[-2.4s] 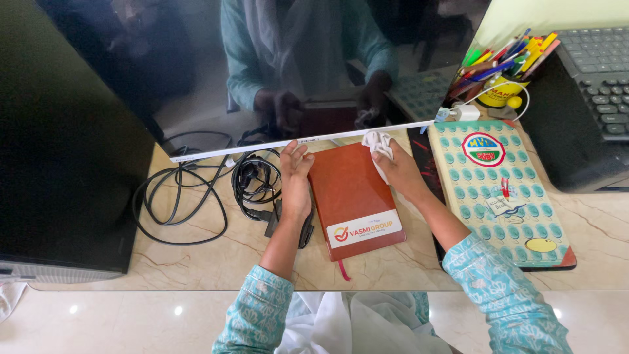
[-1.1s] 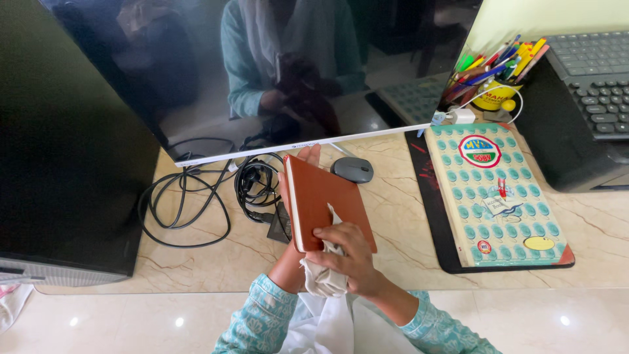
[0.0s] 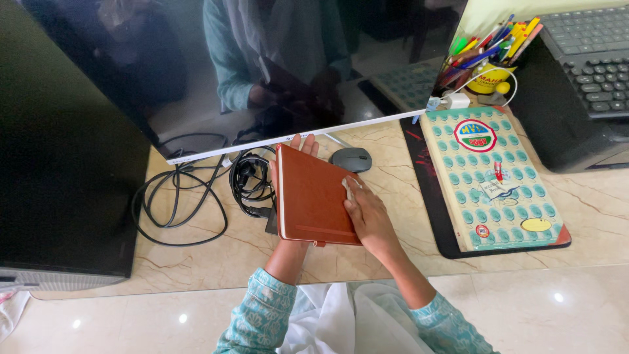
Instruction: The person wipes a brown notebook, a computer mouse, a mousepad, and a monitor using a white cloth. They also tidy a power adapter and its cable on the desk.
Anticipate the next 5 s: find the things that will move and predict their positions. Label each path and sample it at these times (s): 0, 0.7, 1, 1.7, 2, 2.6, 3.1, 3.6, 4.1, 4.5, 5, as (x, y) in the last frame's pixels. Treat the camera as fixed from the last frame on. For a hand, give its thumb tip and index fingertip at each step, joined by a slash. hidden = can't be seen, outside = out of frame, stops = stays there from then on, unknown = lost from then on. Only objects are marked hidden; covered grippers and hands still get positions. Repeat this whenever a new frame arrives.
brown notebook: (319, 197) (327, 196) (316, 203) (315, 196) (319, 194) (314, 195) (312, 197) (318, 200) (367, 195) (373, 197) (371, 189)
white cloth: (350, 187) (287, 179) (313, 156) (340, 184) (295, 221) (318, 222) (357, 225) (379, 222) (365, 145) (345, 136) (425, 210)
left hand: (271, 162)/(299, 136) (274, 163)/(301, 138) (274, 163)/(299, 138) (274, 162)/(303, 145) (270, 161)/(300, 148) (256, 169)/(281, 159) (258, 167)/(284, 161) (266, 166)/(291, 161) (333, 134)/(350, 129) (341, 137)/(348, 130) (341, 139)/(339, 147)
right hand: (349, 199)/(349, 177) (280, 210)/(272, 175) (314, 175)/(310, 152) (335, 209)/(338, 182) (297, 252)/(291, 217) (331, 241)/(318, 229) (369, 245)/(359, 228) (391, 238)/(380, 221) (379, 161)/(368, 147) (359, 153)/(350, 137) (416, 166)/(407, 165)

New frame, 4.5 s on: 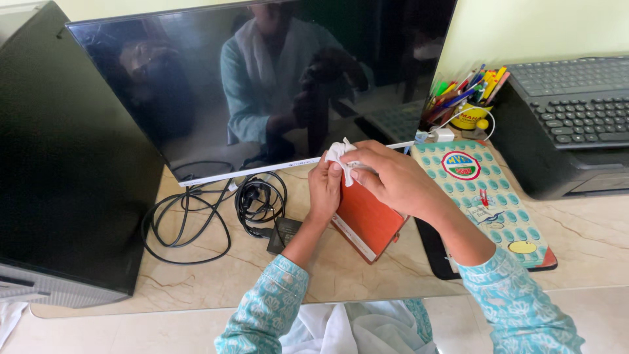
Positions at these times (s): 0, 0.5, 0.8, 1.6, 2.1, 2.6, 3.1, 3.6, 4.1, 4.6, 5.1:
brown notebook: (368, 211) (365, 204) (359, 201) (387, 208) (411, 219) (398, 220) (371, 222) (345, 229) stops
white cloth: (342, 157) (414, 224) (395, 262) (414, 278) (439, 289) (430, 286) (408, 285) (404, 278) (413, 198) (341, 169) (341, 174)
grey computer mouse: (345, 177) (345, 177) (345, 177) (345, 177) (357, 186) (341, 185) (346, 179) (344, 186) (351, 180) (348, 180) (344, 195)
left hand: (338, 159)/(344, 154) (338, 161)/(336, 169) (322, 158)/(327, 168) (345, 166)/(353, 167) (355, 197)/(351, 174) (346, 199)/(330, 178) (358, 193)/(341, 168) (357, 194)/(345, 168) (352, 183)/(346, 164) (350, 182)/(346, 163) (333, 182)/(338, 170)
right hand: (355, 172)/(346, 158) (404, 185)/(396, 184) (387, 222)/(381, 227) (426, 228)/(416, 217) (452, 237)/(441, 230) (438, 234)/(427, 227) (408, 232)/(401, 231) (376, 233)/(371, 235) (408, 188)/(399, 174) (355, 176)/(344, 165) (341, 185)/(336, 170)

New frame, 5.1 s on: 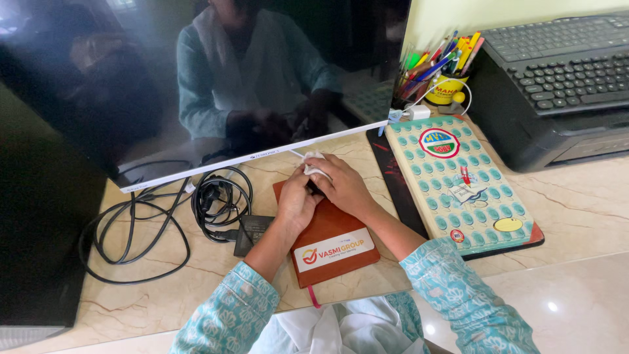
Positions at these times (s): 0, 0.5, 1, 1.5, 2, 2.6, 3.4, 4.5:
white cloth: (314, 164) (332, 166) (315, 169) (321, 166) (313, 169) (317, 181) (328, 163) (449, 188)
grey computer mouse: (314, 185) (324, 183) (312, 186) (319, 190) (304, 184) (300, 178) (324, 202) (327, 214)
left hand: (308, 174)/(314, 160) (305, 169)/(312, 157) (295, 170)/(303, 163) (304, 170)/(312, 165) (280, 172)/(292, 162) (280, 165)/(289, 156) (324, 178)/(326, 175) (395, 199)/(389, 175)
right hand: (315, 176)/(308, 160) (329, 153)/(327, 156) (312, 172)/(313, 157) (326, 160)/(324, 168) (313, 169)/(310, 163) (315, 174)/(313, 173) (337, 152)/(337, 158) (441, 223)/(439, 192)

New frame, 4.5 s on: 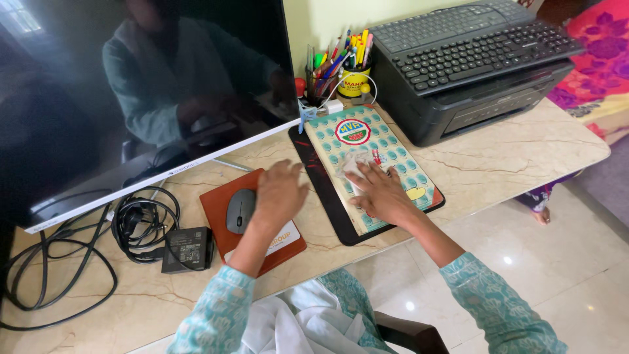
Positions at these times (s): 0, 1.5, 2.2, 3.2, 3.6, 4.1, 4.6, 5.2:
white cloth: (356, 168) (348, 164) (410, 168) (412, 171) (413, 178) (356, 128) (317, 142) hidden
teal patterned record book: (370, 169) (370, 169) (365, 172) (362, 179) (359, 212) (343, 236) (329, 243) (319, 229)
left hand: (308, 186)/(299, 165) (350, 208)/(331, 171) (341, 186)/(329, 167) (337, 173)/(341, 174) (328, 196)/(335, 194) (306, 218)/(314, 213) (282, 215)/(300, 213) (269, 210)/(285, 205)
right hand: (354, 201)/(349, 174) (351, 192)/(351, 171) (408, 188)/(412, 172) (413, 181)/(419, 175) (420, 192)/(420, 187) (362, 136)/(359, 129) (328, 158)/(318, 150) (368, 220)/(358, 206)

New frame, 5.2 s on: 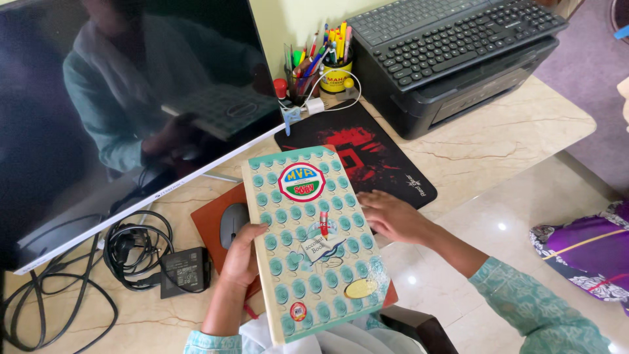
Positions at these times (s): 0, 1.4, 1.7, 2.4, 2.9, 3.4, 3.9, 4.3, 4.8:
brown notebook: (216, 228) (216, 228) (216, 228) (216, 228) (216, 228) (216, 228) (216, 228) (242, 239) (237, 238)
white cloth: hidden (554, 110) (542, 130) (367, 180) (269, 162) (274, 193) (330, 226) stops
teal patterned record book: (316, 239) (356, 174) stops
left hand: (262, 226)/(279, 217) (330, 184)/(302, 175) (342, 190)/(311, 168) (345, 191)/(316, 167) (330, 191)/(302, 172) (325, 209)/(301, 189) (235, 237)/(212, 220) (254, 254)/(224, 236) (249, 252)/(222, 237)
right hand: (367, 222)/(355, 209) (545, 117)/(549, 108) (522, 136)/(537, 128) (379, 198)/(379, 169) (284, 180)/(272, 156) (291, 217)/(281, 195) (264, 236)/(264, 204) (274, 229)/(278, 210) (265, 237)/(268, 210)

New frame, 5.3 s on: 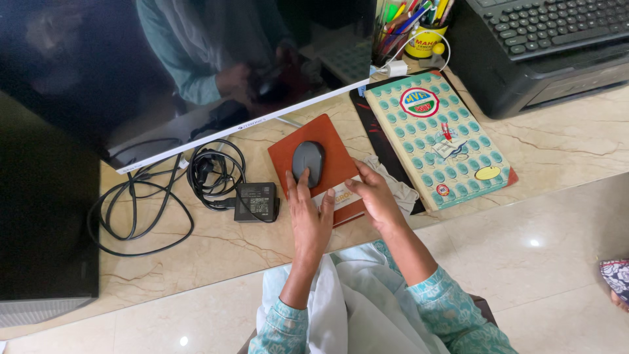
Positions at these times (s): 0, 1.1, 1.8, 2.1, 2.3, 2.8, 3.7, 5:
brown notebook: (318, 172) (437, 62) (438, 114) stops
grey computer mouse: (308, 163) (420, 44) (430, 100) (437, 106) (439, 106) (414, 114) (381, 134) (381, 133)
black and red mousepad: (379, 146) (379, 146) (379, 146) (379, 146) (379, 146) (382, 115) (376, 117) (376, 118)
left hand: (330, 191)/(305, 171) (431, 106)/(403, 59) (441, 133)/(419, 110) (448, 144)/(426, 116) (454, 146)/(430, 117) (390, 131)/(379, 112) (358, 140)/(358, 143) (363, 146)/(368, 130)
right hand: (347, 183)/(345, 158) (483, 83)/(468, 47) (471, 119)/(462, 105) (468, 122)/(466, 112) (440, 116)/(452, 89) (407, 126)/(415, 95) (370, 149)/(371, 129) (378, 147)/(380, 119)

